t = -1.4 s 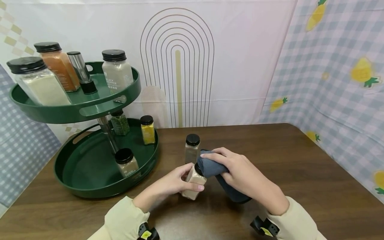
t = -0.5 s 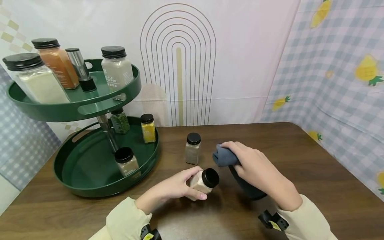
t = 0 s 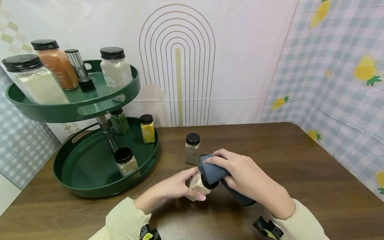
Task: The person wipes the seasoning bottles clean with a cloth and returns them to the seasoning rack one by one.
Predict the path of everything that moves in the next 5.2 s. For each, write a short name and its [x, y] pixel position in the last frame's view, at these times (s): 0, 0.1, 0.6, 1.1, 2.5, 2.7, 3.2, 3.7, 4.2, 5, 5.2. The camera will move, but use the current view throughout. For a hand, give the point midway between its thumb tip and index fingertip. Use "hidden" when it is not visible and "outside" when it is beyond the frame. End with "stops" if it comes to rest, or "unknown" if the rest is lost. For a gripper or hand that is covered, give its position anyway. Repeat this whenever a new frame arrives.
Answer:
beige seasoning bottle with black lid: [202, 185] [201, 184] [192, 178] [195, 183] [195, 183] [195, 182] [197, 180] [198, 181] [199, 184] [201, 182] [200, 181]
dark blue-gray cloth: [220, 176] [220, 175] [229, 167] [215, 171] [211, 168] [212, 168] [221, 166] [221, 164] [212, 170] [228, 170] [222, 160]
left hand: [209, 184] [208, 186] [200, 172] [204, 180] [205, 177] [205, 179] [205, 180] [206, 182] stops
right hand: [218, 166] [219, 165] [225, 157] [216, 164] [213, 164] [216, 164] [225, 163] [222, 158] [216, 166] [230, 164] [224, 157]

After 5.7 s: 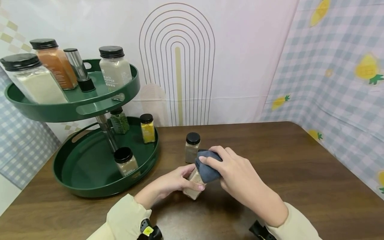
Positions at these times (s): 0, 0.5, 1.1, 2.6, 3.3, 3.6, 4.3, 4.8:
dark blue-gray cloth: [209, 168] [210, 168] [221, 161] [225, 163] [224, 171] [231, 165] [228, 175] [236, 175]
right hand: [214, 164] [217, 164] [225, 159] [222, 157] [224, 164] [225, 155] [222, 162] [228, 160]

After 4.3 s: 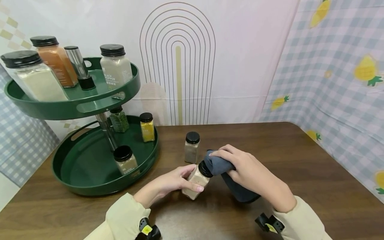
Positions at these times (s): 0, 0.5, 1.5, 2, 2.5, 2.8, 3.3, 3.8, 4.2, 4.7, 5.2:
beige seasoning bottle with black lid: [197, 180] [199, 179] [199, 181] [199, 181] [196, 180] [196, 178] [196, 178] [197, 181] [199, 179] [198, 170] [199, 179]
dark blue-gray cloth: [227, 175] [235, 175] [226, 171] [229, 163] [220, 170] [224, 170] [226, 164] [220, 171] [229, 169] [231, 169] [216, 179]
left hand: [205, 181] [205, 182] [206, 183] [206, 182] [204, 178] [204, 177] [204, 176] [205, 180] [204, 180] [202, 165] [204, 172]
right hand: [222, 161] [228, 160] [223, 161] [226, 156] [220, 163] [224, 162] [223, 156] [218, 161] [227, 160] [226, 155] [214, 169]

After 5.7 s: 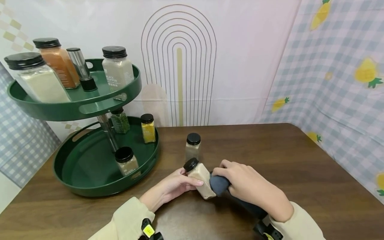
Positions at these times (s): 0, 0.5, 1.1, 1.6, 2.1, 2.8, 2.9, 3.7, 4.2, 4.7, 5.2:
dark blue-gray cloth: [224, 187] [227, 175] [222, 181] [231, 186] [217, 176] [231, 192] [233, 184] [226, 190] [235, 192] [226, 175] [226, 184]
left hand: [204, 177] [203, 178] [205, 177] [204, 175] [202, 171] [203, 169] [203, 169] [203, 170] [203, 170] [203, 175] [204, 173]
right hand: [225, 180] [228, 169] [223, 174] [233, 179] [217, 165] [230, 182] [229, 175] [224, 182] [235, 186] [223, 163] [223, 176]

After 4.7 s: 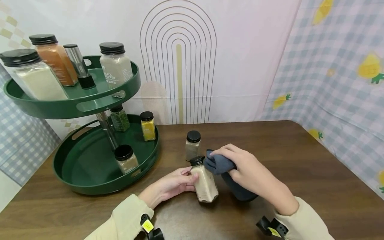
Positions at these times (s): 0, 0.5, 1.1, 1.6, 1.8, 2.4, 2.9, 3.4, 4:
beige seasoning bottle with black lid: [204, 181] [203, 179] [202, 176] [203, 179] [203, 178] [202, 176] [202, 175] [201, 173] [204, 172]
dark blue-gray cloth: [226, 173] [227, 182] [233, 182] [227, 180] [229, 186] [231, 186] [224, 179] [229, 192] [225, 176]
left hand: [204, 173] [204, 171] [202, 168] [199, 168] [200, 167] [201, 166] [199, 165] [198, 162] [202, 163]
right hand: [223, 161] [223, 174] [228, 172] [223, 169] [225, 177] [227, 177] [220, 167] [228, 184] [223, 162]

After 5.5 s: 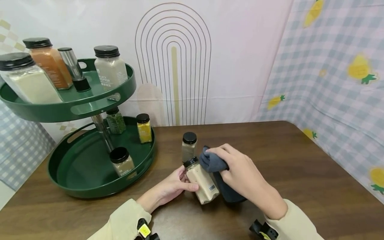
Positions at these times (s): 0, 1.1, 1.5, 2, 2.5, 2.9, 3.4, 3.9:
beige seasoning bottle with black lid: [201, 181] [199, 179] [200, 183] [197, 180] [197, 174] [198, 179] [196, 177] [196, 172]
dark blue-gray cloth: [218, 173] [231, 189] [216, 175] [221, 183] [227, 197] [215, 175] [217, 184] [232, 192]
left hand: [200, 174] [199, 172] [201, 173] [199, 170] [198, 168] [198, 169] [199, 169] [197, 166]
right hand: [216, 159] [233, 183] [216, 165] [220, 176] [230, 190] [216, 164] [219, 178] [232, 184]

